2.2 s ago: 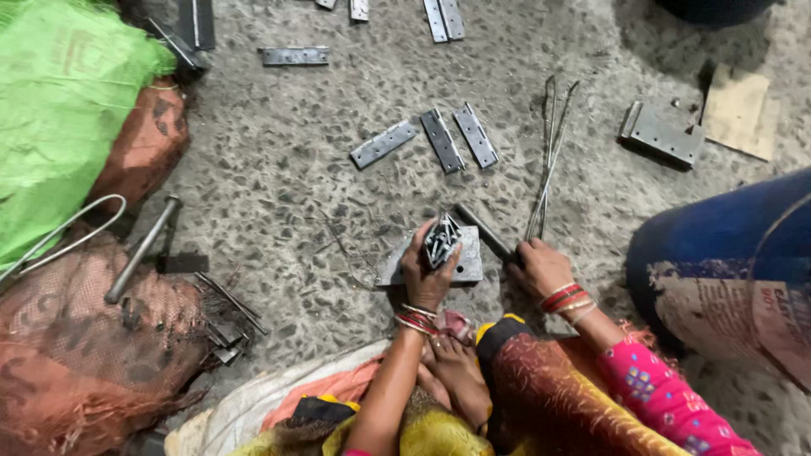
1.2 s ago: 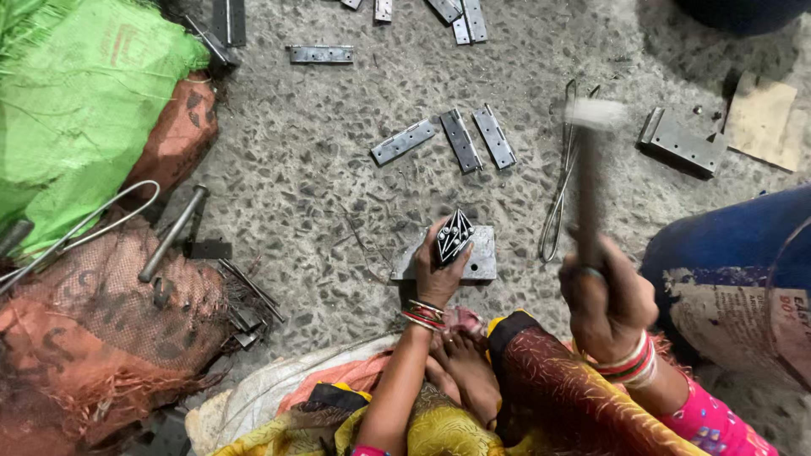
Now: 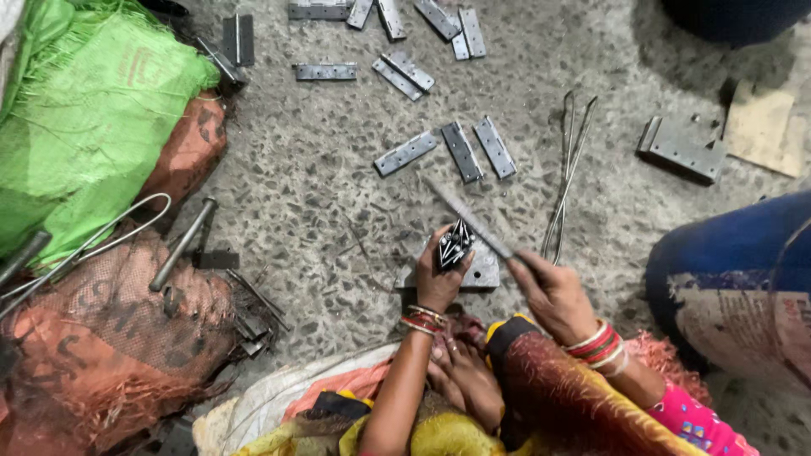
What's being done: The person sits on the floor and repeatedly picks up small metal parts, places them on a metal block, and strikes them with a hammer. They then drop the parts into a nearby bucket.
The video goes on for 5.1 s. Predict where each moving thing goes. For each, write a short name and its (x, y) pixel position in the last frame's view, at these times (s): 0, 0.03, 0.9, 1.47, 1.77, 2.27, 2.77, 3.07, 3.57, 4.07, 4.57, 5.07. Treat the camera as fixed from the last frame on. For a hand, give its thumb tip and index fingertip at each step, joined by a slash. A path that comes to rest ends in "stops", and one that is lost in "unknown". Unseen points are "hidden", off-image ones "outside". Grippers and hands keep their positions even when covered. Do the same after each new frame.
steel striking rod: (471, 225) (479, 214) (505, 227) (512, 237) stops
bunch of steel hinges: (455, 246) (454, 242) (450, 244) (442, 261) (503, 252) hidden hidden hidden hidden hidden hidden hidden
steel hinge: (463, 151) (463, 151) (463, 151) (463, 151) (463, 151) (463, 151) (463, 151) (461, 147) (384, 264) (379, 271) stops
steel hinge: (494, 147) (494, 147) (494, 147) (494, 147) (494, 147) (494, 147) (494, 147) (494, 147) (494, 147) (499, 134) (441, 219) (435, 241)
left hand: (471, 249)/(451, 225) (471, 250)/(451, 226) (470, 253)/(450, 227) (436, 253)/(444, 249) (481, 255)/(497, 241) (418, 252)/(423, 240) (392, 249)/(398, 243) (390, 245)/(396, 239) (375, 246)/(386, 239) (381, 252)/(388, 246) (371, 256)/(370, 253) (372, 255)/(373, 253)
right hand: (511, 268)/(507, 253) (518, 268)/(515, 250) (529, 257)/(533, 248) (485, 272)/(477, 261) (538, 286)/(516, 261) (648, 194)/(649, 158) (464, 162)/(483, 152) (475, 159)/(482, 156) (456, 177)/(459, 176) (502, 149)/(513, 148) (478, 242)/(461, 213) (464, 257)/(454, 235)

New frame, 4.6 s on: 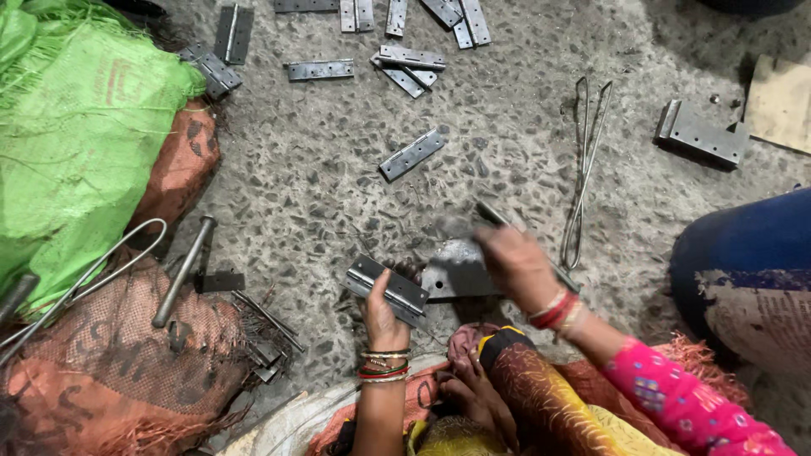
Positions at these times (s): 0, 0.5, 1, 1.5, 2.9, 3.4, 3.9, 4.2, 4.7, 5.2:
steel striking rod: (497, 218) (497, 218) (497, 218) (497, 218) (625, 260) (476, 265) (515, 205) stops
steel hinge: (459, 231) (450, 251) (443, 252) (440, 284) (471, 277) (471, 277) (453, 265) (456, 259) (388, 289) (383, 280)
left hand: (386, 273)/(385, 269) (387, 272)/(387, 268) (415, 274)/(408, 261) (425, 275)/(411, 260) (380, 271)/(383, 266) (378, 272)/(378, 267) (394, 267)/(403, 264) (396, 267)/(400, 262) (387, 267)/(389, 260) (385, 269)/(387, 260)
right hand: (501, 254)/(483, 225) (484, 266)/(471, 244) (457, 280)/(456, 254) (448, 298)/(441, 285) (576, 266)/(567, 269) (509, 294)/(518, 297) (484, 259)/(472, 226) (480, 245)/(480, 230) (419, 175)/(428, 163) (421, 158)/(417, 151)

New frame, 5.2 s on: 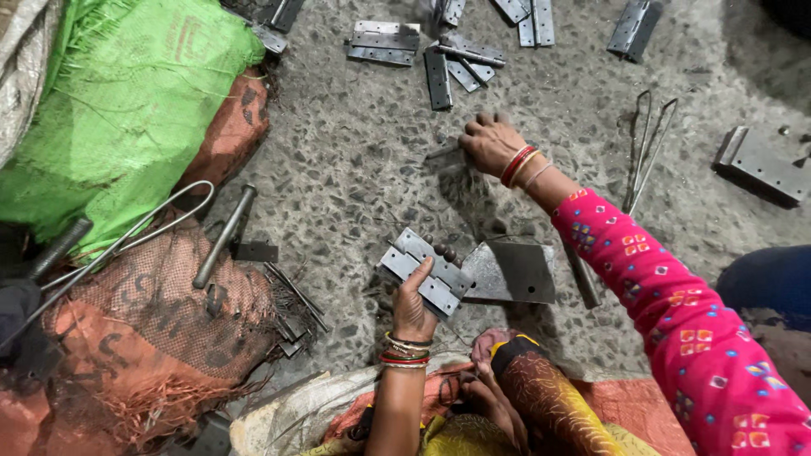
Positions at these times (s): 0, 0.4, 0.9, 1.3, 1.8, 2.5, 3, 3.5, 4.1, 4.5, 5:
steel striking rod: (577, 266) (577, 266) (577, 266) (577, 266) (577, 266) (566, 208) (591, 202) (515, 282) (553, 235) (691, 304) (642, 274)
steel hinge: (424, 275) (420, 274) (418, 280) (412, 276) (409, 277) (427, 268) (495, 272) (494, 270) (498, 273) (505, 266) (507, 261)
steel hinge: (424, 271) (420, 274) (417, 278) (411, 275) (409, 278) (428, 267) (497, 273) (496, 272) (501, 276) (508, 268) (510, 263)
steel hinge: (447, 157) (416, 261) (417, 277) (413, 273) (409, 278) (428, 267) (496, 272) (495, 271) (499, 274) (507, 267) (508, 262)
dark steel hinge: (437, 80) (437, 80) (434, 64) (442, 104) (440, 253) (430, 267) (499, 274) (498, 273) (503, 277) (510, 269) (511, 265)
left hand: (427, 261)/(428, 252) (411, 258)/(424, 250) (417, 261)/(417, 257) (413, 257)/(413, 254) (416, 254)/(411, 245) (438, 264)/(431, 254) (510, 269)/(493, 249) (510, 269)/(495, 247) (514, 271)/(502, 247) (525, 267)/(510, 249) (524, 270)/(510, 245)
right hand: (471, 152)/(468, 144) (445, 240)/(445, 231) (430, 92)/(450, 74) (458, 112)/(461, 111) (466, 246)/(463, 240) (553, 243)/(568, 231) (611, 251)/(606, 260) (559, 317)/(571, 310) (597, 294)/(592, 307) (634, 341)/(634, 328) (635, 332)/(619, 313)

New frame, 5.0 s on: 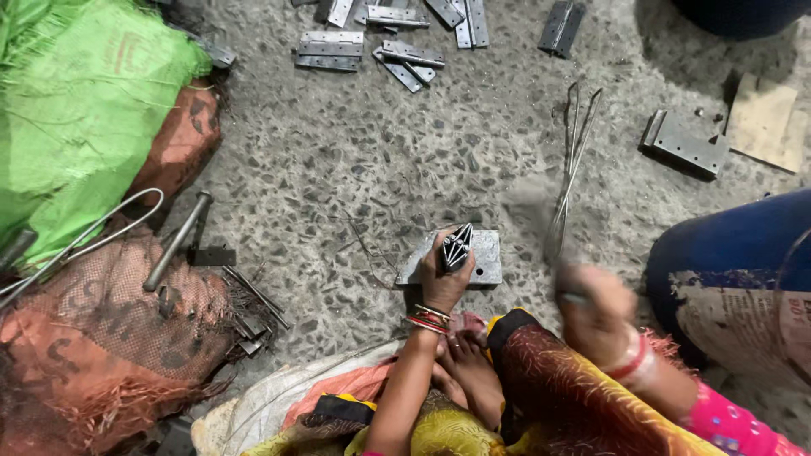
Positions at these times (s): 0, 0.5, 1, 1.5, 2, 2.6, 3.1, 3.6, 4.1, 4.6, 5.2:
steel striking rod: (545, 234) (492, 225) (465, 239) (508, 215) (493, 214) stops
long wire tongs: (570, 171) (570, 171) (570, 171) (570, 171) (570, 171) (570, 171) (579, 168) (585, 165) (592, 170) (572, 176) (550, 191)
steel hinge: (455, 248) (455, 250) (450, 254) (443, 243) (477, 257) hidden hidden hidden hidden hidden hidden
steel hinge: (455, 248) (455, 250) (450, 254) (443, 243) (477, 257) hidden hidden hidden hidden hidden hidden
steel hinge: (455, 248) (455, 250) (450, 254) (443, 243) (477, 257) hidden hidden hidden hidden hidden hidden
dark steel hinge: (455, 248) (455, 250) (450, 254) (443, 243) (477, 257) hidden hidden hidden hidden hidden hidden
left hand: (472, 255)/(456, 232) (470, 253)/(456, 232) (469, 250)/(455, 232) (462, 247)/(445, 234) (478, 249)/(489, 245) (462, 257)/(468, 246) (417, 278)/(418, 267) (495, 281)/(486, 266) (488, 310)/(474, 291) (396, 317)/(384, 302) (383, 298)/(372, 284)
right hand: (552, 291)/(542, 277) (530, 268)/(535, 273) (512, 271)/(524, 279) (524, 252)/(539, 248) (491, 282)/(485, 268) (654, 217)/(670, 186) (548, 246)/(570, 244) (567, 238)/(592, 223) (581, 231)/(586, 230) (550, 238)/(564, 234) (528, 234)/(544, 226)

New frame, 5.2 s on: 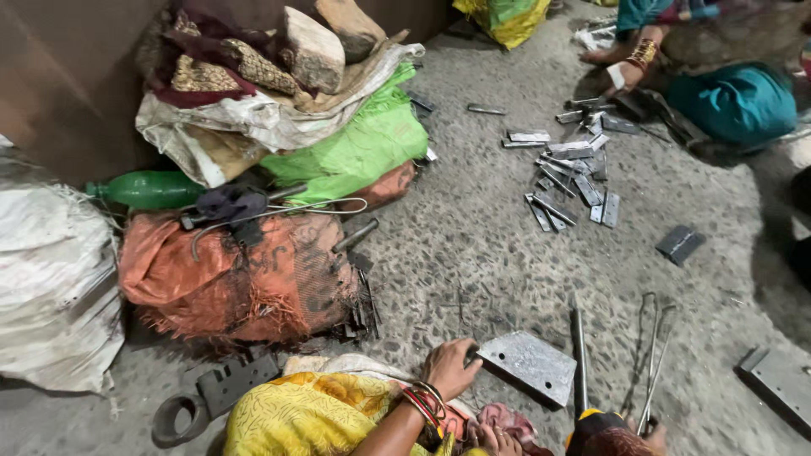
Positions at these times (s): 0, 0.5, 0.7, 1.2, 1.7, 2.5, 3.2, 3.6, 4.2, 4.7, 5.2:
long wire tongs: (654, 361) (654, 357) (657, 358) (661, 367) (664, 360) (799, 301) (700, 265) (619, 275) (571, 263) (563, 232) (524, 292)
steel hinge: (606, 209) (606, 209) (606, 209) (606, 209) (606, 209) (606, 209) (606, 209) (606, 209) (606, 209) (523, 229) (482, 234)
steel hinge: (681, 244) (681, 244) (681, 244) (681, 244) (681, 244) (681, 244) (681, 244) (518, 273) (515, 268) (515, 268) (495, 307)
steel hinge: (555, 206) (555, 206) (555, 206) (555, 206) (555, 206) (555, 206) (555, 206) (555, 206) (579, 249) (573, 263) (573, 263)
steel hinge: (547, 217) (547, 217) (547, 217) (547, 217) (547, 217) (547, 217) (547, 217) (547, 217) (547, 217) (538, 206) (521, 249)
folded steel hinge: hidden (566, 170) (566, 170) (566, 170) (566, 170) (566, 170) (566, 170) (566, 170) (566, 170) (538, 194) (517, 276)
left hand: (480, 358)/(474, 344) (481, 360)/(476, 345) (485, 356)/(480, 342) (491, 359)/(485, 344) (488, 359)/(484, 345) (452, 347)/(449, 335) (466, 343)/(465, 332) (474, 345)/(472, 334) (483, 341)/(480, 329) (484, 339)/(480, 328) (481, 347)/(478, 334)
right hand: (622, 384)/(640, 388) (629, 401)/(658, 405) (631, 406)/(659, 411) (635, 416)/(661, 419) (638, 416)/(657, 422) (761, 308)/(765, 315) (670, 290)/(683, 289) (615, 303)/(633, 281) (579, 302)/(589, 278) (560, 288)/(574, 264) (534, 338)/(544, 302)

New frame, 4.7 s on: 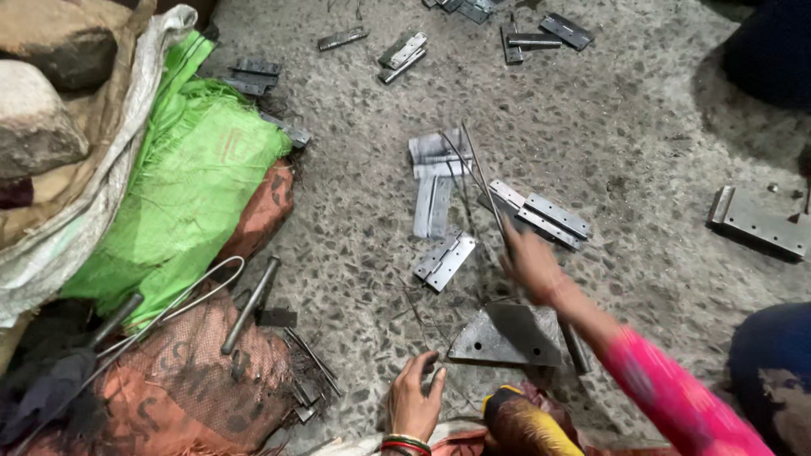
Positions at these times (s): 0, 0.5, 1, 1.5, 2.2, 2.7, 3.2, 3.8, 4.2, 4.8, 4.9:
long wire tongs: (479, 177) (465, 279) (316, 131) (341, 181) (457, 244) (410, 264) (429, 183) (540, 253) (614, 290) (623, 235) (623, 235)
steel hinge: (432, 206) (377, 294) stops
steel hinge: (445, 261) (443, 312) (444, 303) stops
steel hinge: (555, 220) (555, 220) (555, 220) (555, 220) (555, 220) (555, 220) (555, 220) (555, 220) (567, 255) (535, 252) (530, 253)
steel hinge: (507, 199) (507, 199) (507, 199) (507, 199) (507, 199) (507, 199) (507, 199) (505, 204) (491, 267) stops
steel hinge: (440, 160) (449, 216) stops
folded steel hinge: (433, 143) (449, 270) (432, 283) stops
steel hinge: (290, 132) (290, 132) (290, 132) (308, 182) (381, 337) stops
steel hinge: hidden hidden (407, 124) (407, 124) (394, 201) (374, 239) (417, 260) stops
dark folded steel hinge: hidden hidden hidden hidden (346, 114) (346, 114) (409, 164) (328, 112) stops
right hand: (501, 253)/(504, 218) (496, 336)/(490, 289) (360, 185)/(354, 169) (387, 217)/(371, 199) (485, 298)/(482, 260) (474, 342)/(458, 297) (467, 242)/(461, 209) (561, 323)/(570, 279) (623, 372)/(628, 337) (594, 290)/(595, 265) (561, 266)/(554, 251)

